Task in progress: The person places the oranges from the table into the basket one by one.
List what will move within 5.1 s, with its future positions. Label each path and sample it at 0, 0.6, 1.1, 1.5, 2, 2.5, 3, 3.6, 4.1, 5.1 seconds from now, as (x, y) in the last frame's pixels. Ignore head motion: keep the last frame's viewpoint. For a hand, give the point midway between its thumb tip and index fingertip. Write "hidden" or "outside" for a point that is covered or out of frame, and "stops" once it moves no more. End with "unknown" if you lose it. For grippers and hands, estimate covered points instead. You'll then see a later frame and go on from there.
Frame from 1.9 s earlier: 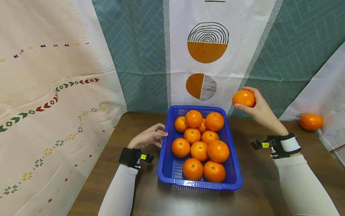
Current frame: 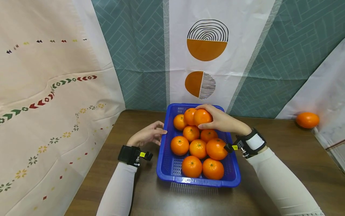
orange: (203, 118) (201, 126) (201, 128) stops
right hand: (196, 119) (194, 126) (195, 128) (195, 128) (205, 114) (238, 103) (263, 100) (279, 101) (295, 103) (307, 113)

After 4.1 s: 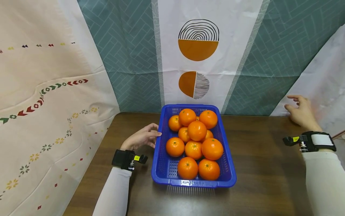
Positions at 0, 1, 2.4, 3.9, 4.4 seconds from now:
orange: (299, 116) (298, 115) (294, 116) (236, 92) (206, 100)
right hand: (287, 100) (300, 110) (295, 115) (233, 89) (200, 99)

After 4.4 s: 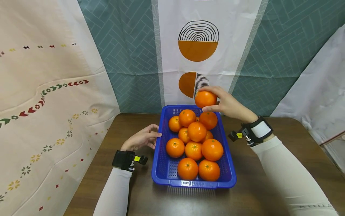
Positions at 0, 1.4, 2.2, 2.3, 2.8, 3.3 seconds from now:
orange: (206, 100) (176, 129) (173, 128) stops
right hand: (200, 100) (170, 131) (168, 129) stops

